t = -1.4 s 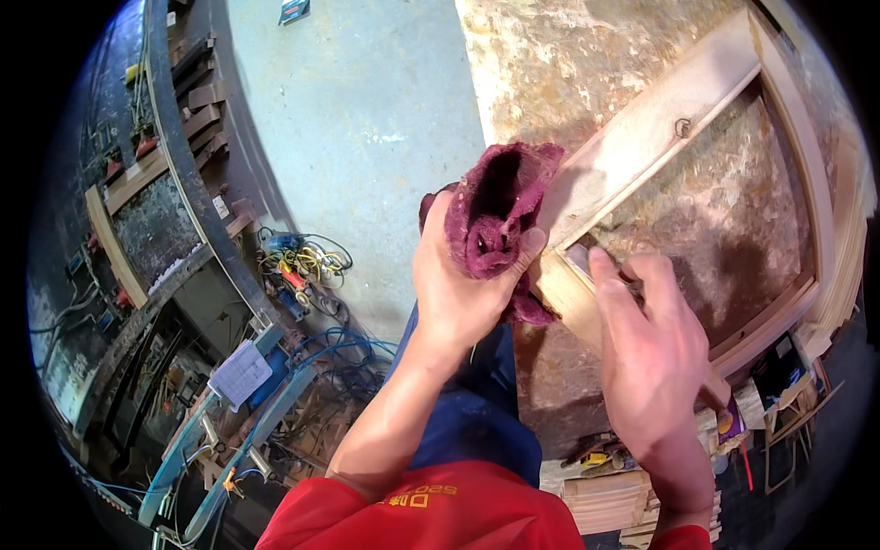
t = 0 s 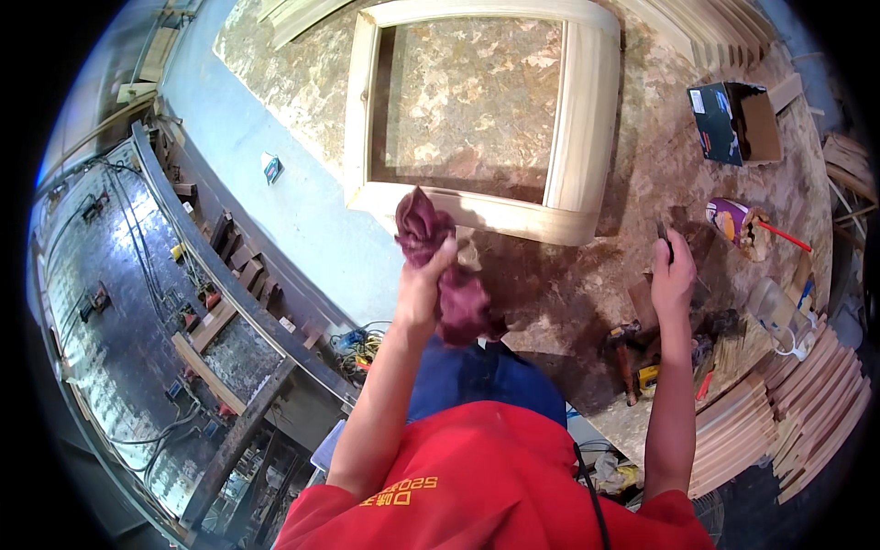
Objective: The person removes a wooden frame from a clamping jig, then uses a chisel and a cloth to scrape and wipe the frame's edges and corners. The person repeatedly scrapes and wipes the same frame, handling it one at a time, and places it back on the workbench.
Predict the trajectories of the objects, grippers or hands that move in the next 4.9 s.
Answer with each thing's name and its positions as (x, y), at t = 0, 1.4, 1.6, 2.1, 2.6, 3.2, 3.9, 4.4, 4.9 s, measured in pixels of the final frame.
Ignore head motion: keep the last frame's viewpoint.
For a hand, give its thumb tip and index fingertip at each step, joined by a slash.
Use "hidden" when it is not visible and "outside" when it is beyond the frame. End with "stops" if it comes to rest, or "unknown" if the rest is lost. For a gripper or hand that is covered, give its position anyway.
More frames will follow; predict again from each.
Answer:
wooden frame: (477, 117) (500, 161) (520, 138) (536, 120) (536, 120) (599, 179) (491, 169) (513, 182) (498, 183)
maroon cloth: (443, 268) (322, 162) (312, 141) (454, 343) (497, 313) (565, 369) (490, 296) (422, 234) (604, 315)
left hand: (449, 247)/(454, 239) (341, 150)/(350, 143) (317, 118)/(323, 115) (457, 343)/(487, 316) (536, 197)/(535, 163) (470, 338)/(527, 221) (406, 174)/(382, 180) (403, 168)/(389, 178) (366, 181)/(366, 199)
right hand: (664, 246)/(665, 232) (619, 276)/(600, 262) (592, 260)/(579, 243) (473, 360)/(509, 331) (460, 302)/(468, 294) (554, 356)/(584, 350) (521, 318)/(515, 293) (384, 231)/(390, 226) (618, 313)/(636, 300)

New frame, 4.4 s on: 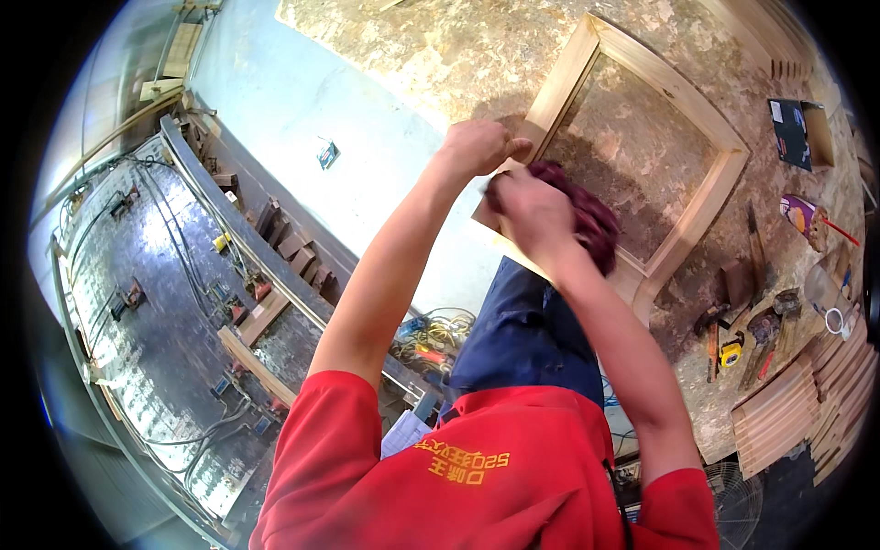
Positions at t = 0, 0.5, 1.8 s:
wooden frame: (622, 168) (611, 168) (681, 197)
maroon cloth: (571, 213) (714, 290) (789, 399)
left hand: (529, 148)/(505, 158) (490, 158)/(482, 178) (541, 387)/(562, 347)
right hand: (515, 210)/(520, 205) (718, 289)/(730, 278) (691, 456)/(701, 455)

